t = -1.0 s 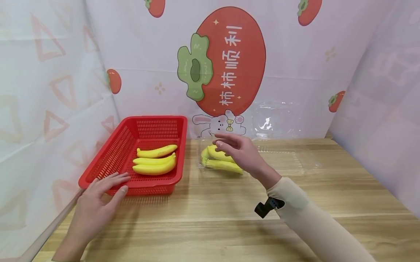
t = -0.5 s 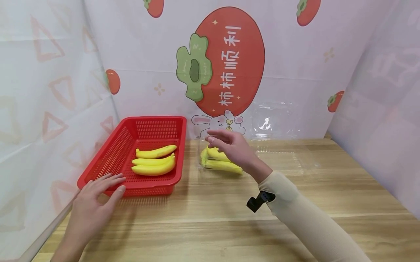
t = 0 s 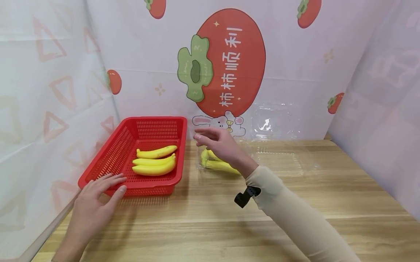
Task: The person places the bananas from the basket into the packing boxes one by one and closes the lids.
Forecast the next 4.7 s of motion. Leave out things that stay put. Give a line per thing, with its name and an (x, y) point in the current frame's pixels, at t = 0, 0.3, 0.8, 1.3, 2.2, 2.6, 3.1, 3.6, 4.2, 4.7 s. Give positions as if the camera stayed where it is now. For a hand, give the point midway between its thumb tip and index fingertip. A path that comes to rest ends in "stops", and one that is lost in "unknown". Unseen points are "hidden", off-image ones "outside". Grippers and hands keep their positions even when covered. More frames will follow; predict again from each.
right hand: (194, 134) (183, 136) (163, 142) (149, 152) (152, 155) (149, 162) (150, 163) (151, 165) (156, 169) (160, 171)

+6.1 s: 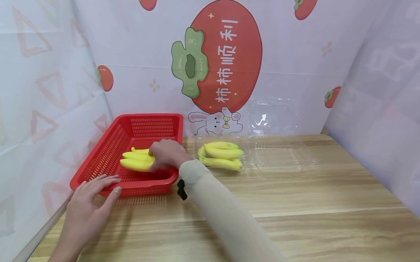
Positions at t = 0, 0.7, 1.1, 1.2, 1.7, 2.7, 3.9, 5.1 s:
pair of yellow bananas: (140, 162) (139, 147) (139, 142) (139, 141) (141, 138) (145, 136) (163, 132) (204, 132)
right hand: (148, 165) (144, 151) (146, 147) (146, 146) (148, 144) (150, 142) (170, 139) (210, 138)

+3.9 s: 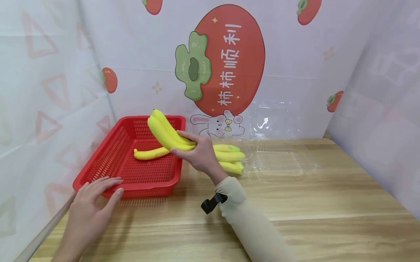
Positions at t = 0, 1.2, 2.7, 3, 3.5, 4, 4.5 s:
pair of yellow bananas: (167, 134) (207, 134) (268, 132) (282, 128) (288, 128) (291, 131) (291, 136)
right hand: (173, 141) (212, 140) (274, 139) (288, 136) (295, 135) (298, 137) (297, 142)

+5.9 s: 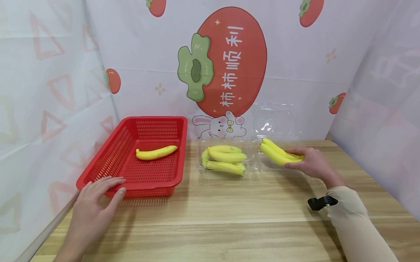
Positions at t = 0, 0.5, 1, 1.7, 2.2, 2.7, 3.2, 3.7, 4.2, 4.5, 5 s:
right hand: (285, 159) (281, 162) (281, 163) (282, 161) (284, 154) (289, 144) (292, 142) (292, 140) (289, 138) (287, 136) (279, 131)

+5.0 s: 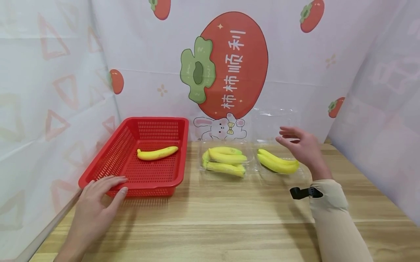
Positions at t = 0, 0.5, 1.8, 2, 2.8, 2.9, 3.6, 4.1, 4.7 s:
right hand: (279, 133) (269, 132) (226, 130) (220, 130) (203, 132) (200, 132) (184, 137) (174, 140) (168, 147)

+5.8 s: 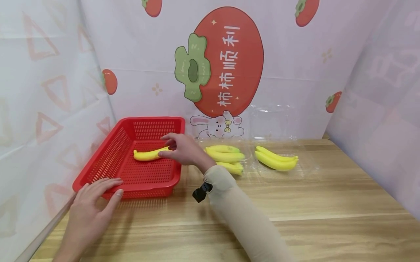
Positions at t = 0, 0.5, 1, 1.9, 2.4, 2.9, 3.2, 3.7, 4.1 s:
single yellow banana: (153, 155) (153, 155) (153, 155) (153, 155) (150, 157) (149, 158) (149, 159) (149, 166) (153, 170)
right hand: (157, 148) (153, 151) (151, 155) (149, 157) (149, 162) (149, 162) (150, 163) (152, 165) (156, 171)

